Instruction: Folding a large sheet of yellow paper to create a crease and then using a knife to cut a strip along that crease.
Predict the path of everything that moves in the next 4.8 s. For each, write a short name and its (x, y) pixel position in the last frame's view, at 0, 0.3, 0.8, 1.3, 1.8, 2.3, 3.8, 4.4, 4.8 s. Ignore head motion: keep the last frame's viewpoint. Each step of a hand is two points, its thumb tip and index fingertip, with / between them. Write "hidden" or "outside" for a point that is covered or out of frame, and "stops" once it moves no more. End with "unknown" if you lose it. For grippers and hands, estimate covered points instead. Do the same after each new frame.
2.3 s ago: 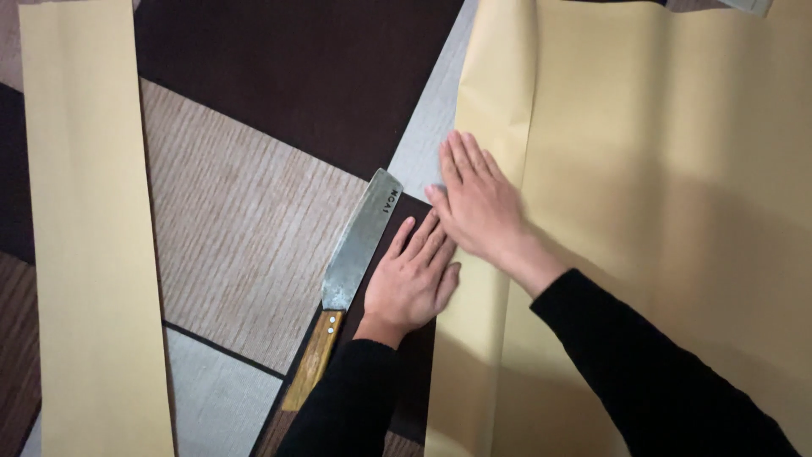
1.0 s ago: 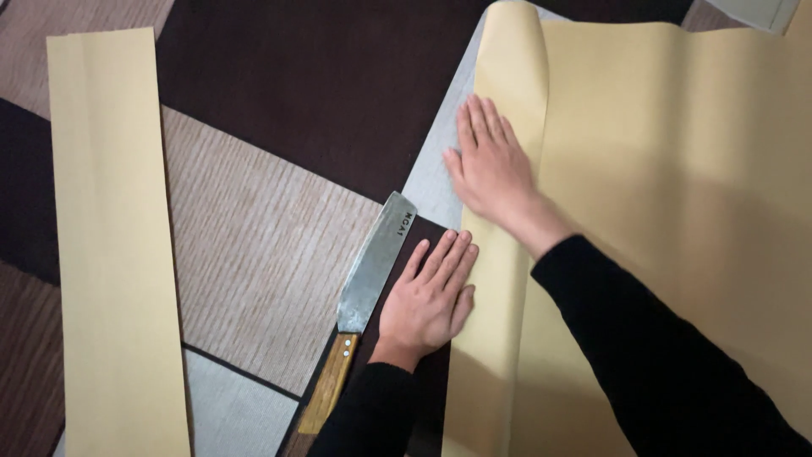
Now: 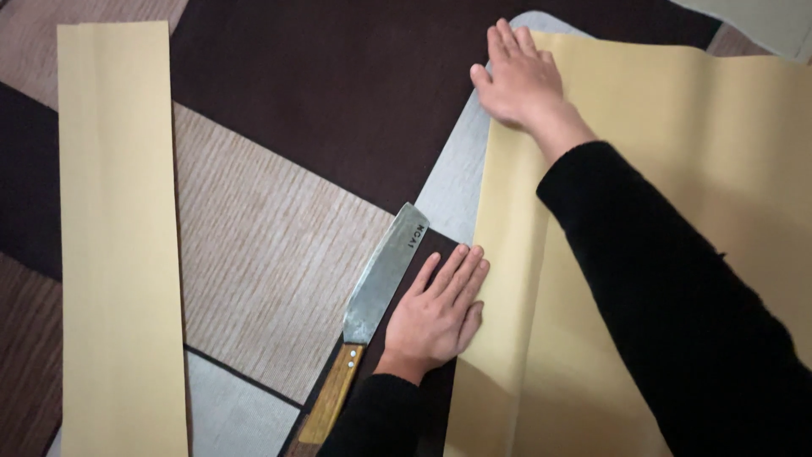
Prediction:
knife with wooden handle: (362, 325) (362, 325) (362, 325) (362, 325) (362, 325) (362, 325) outside outside outside
left hand: (479, 303)/(483, 257) (476, 303)/(480, 258) (460, 304)/(461, 266) (447, 360)/(452, 317) outside (419, 442)/(427, 402) outside outside outside
right hand: (481, 68)/(495, 30) (475, 100)/(487, 59) (423, 242)/(440, 196) (414, 262)/(438, 219) (429, 301)/(441, 251) (437, 393)/(446, 343) (437, 405)/(440, 354) (442, 415)/(447, 357) (439, 418)/(443, 360)

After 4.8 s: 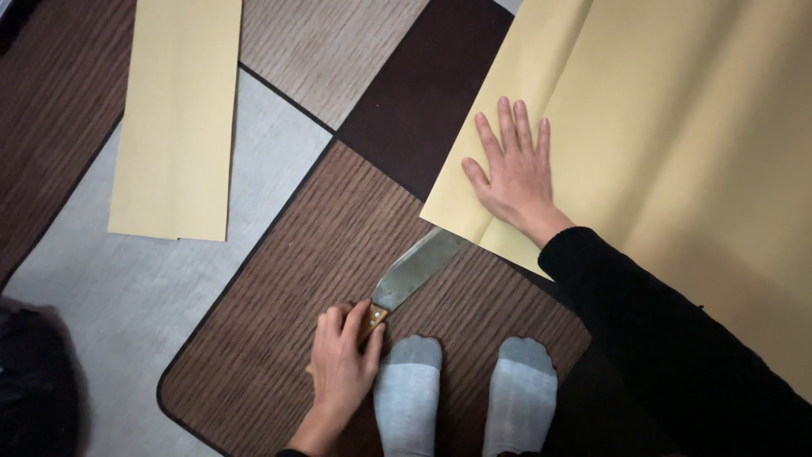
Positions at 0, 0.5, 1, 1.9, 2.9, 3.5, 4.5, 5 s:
knife with wooden handle: (392, 291) (388, 286) (386, 287) (383, 284) (388, 264) (389, 259) (391, 252) (393, 234)
left hand: (379, 329)/(365, 302) (382, 324)/(365, 300) (379, 326)/(363, 301) (378, 323)/(361, 297) (383, 300)/(365, 275) (387, 295)/(370, 273) (384, 289)/(367, 264) (390, 268)/(375, 245)
right hand: (468, 161)/(482, 113) (464, 166)/(481, 115) (466, 167)/(482, 115) (465, 168)/(482, 117) (465, 169)/(482, 118) (463, 168)/(478, 123) (465, 189)/(487, 136) (462, 188)/(485, 137)

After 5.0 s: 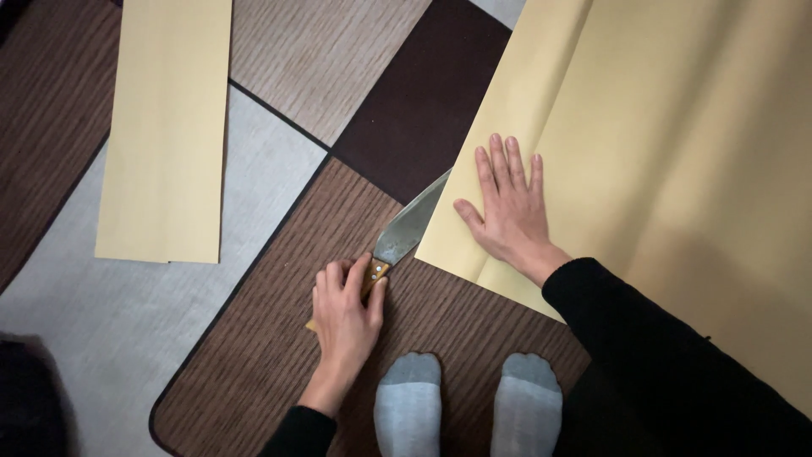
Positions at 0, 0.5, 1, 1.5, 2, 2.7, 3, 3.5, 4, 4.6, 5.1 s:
knife with wooden handle: (388, 248) (388, 252) (392, 230) (395, 213) (397, 213) (392, 205) (392, 215) (395, 231) stops
large yellow paper sheet: (657, 159) (662, 155) (664, 152) (670, 148) (678, 146) (672, 145) (673, 150) (679, 159) (665, 148) stops
left hand: (385, 281)/(370, 258) (381, 286)/(367, 265) (387, 265)/(372, 243) (390, 248)/(375, 225) (388, 248)/(375, 225) (384, 239)/(371, 214) (385, 250)/(372, 228) (425, 271)/(426, 243) (457, 284)/(462, 249) (383, 272)/(361, 245) (383, 268)/(363, 242)
right hand: (456, 201)/(479, 150) (456, 204)/(478, 154) (456, 204)/(478, 153) (455, 206)/(476, 153) (453, 207)/(476, 153) (455, 206)/(475, 153) (454, 215)/(473, 160) (468, 190)/(480, 158) (485, 99)/(502, 80) (490, 97)/(505, 47) (489, 97)/(505, 48)

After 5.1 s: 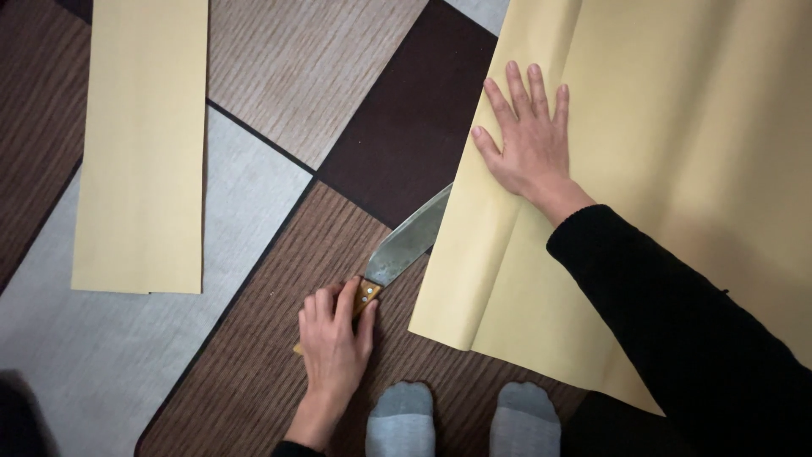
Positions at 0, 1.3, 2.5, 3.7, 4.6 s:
knife with wooden handle: (379, 269) (381, 241) (388, 228) (396, 185) (407, 156)
left hand: (373, 303)/(352, 276) (370, 274)/(352, 247) (379, 263)/(359, 237) (390, 221)/(373, 196) (462, 227)/(468, 202)

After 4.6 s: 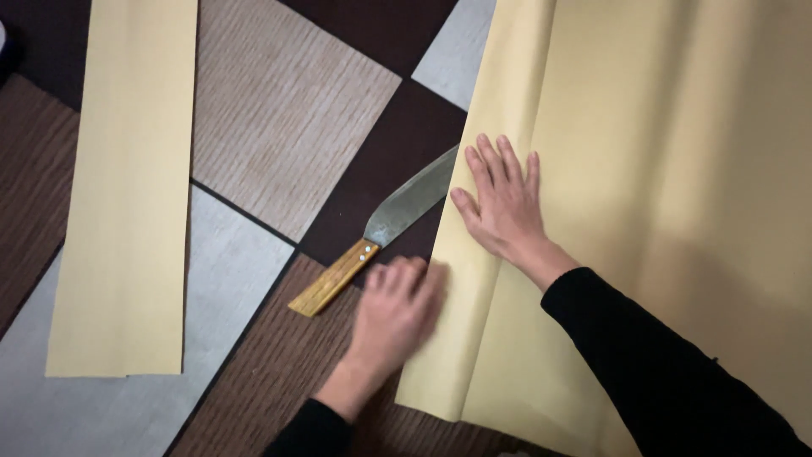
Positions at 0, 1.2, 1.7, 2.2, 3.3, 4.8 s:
knife with wooden handle: (382, 228) (387, 235) (395, 228) (402, 205) (413, 156) (427, 114)
left hand: (437, 294)/(441, 271) (377, 268)/(360, 241) (386, 265)/(369, 238) (392, 240)/(377, 212) (402, 190)/(388, 165) (418, 151)/(404, 128)
right hand: (455, 193)/(470, 153) (494, 90)/(506, 43) (499, 83)/(506, 41) (500, 81)/(507, 39) (501, 80)/(518, 32) (499, 74)/(524, 24)

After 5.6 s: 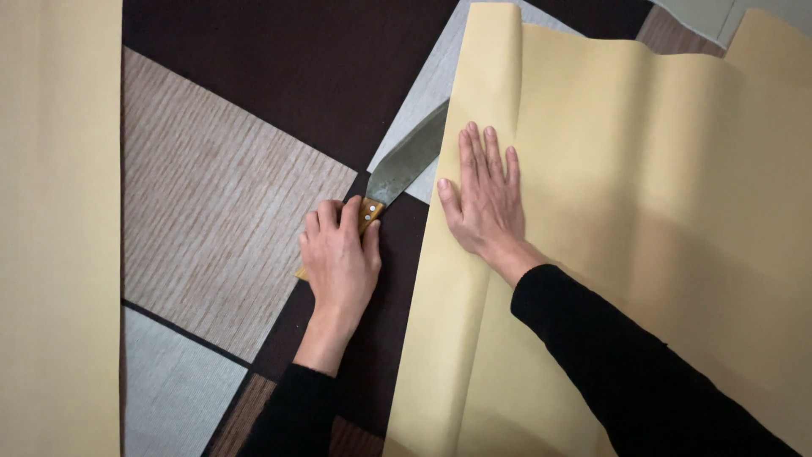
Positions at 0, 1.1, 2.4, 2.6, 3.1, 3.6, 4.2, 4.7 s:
knife with wooden handle: (382, 189) (391, 163) (398, 106) (399, 99) (403, 85) (367, 110) (348, 188) (348, 188)
curled yellow paper strip: hidden hidden hidden hidden (457, 244) (457, 244) (479, 284) (461, 243)
left hand: (377, 226)/(359, 203) (387, 199)/(370, 176) (391, 144)/(374, 120) (392, 137)/(375, 112) (396, 123)/(379, 100) (366, 153)/(343, 128) outside/(466, 395) (378, 443)/(364, 365)
right hand: (443, 183)/(463, 134) (442, 181)/(466, 132) (438, 179)/(463, 130) (437, 179)/(462, 130) (435, 182)/(461, 134) (451, 186)/(465, 144) (466, 216)/(481, 194) (496, 277)/(513, 238)

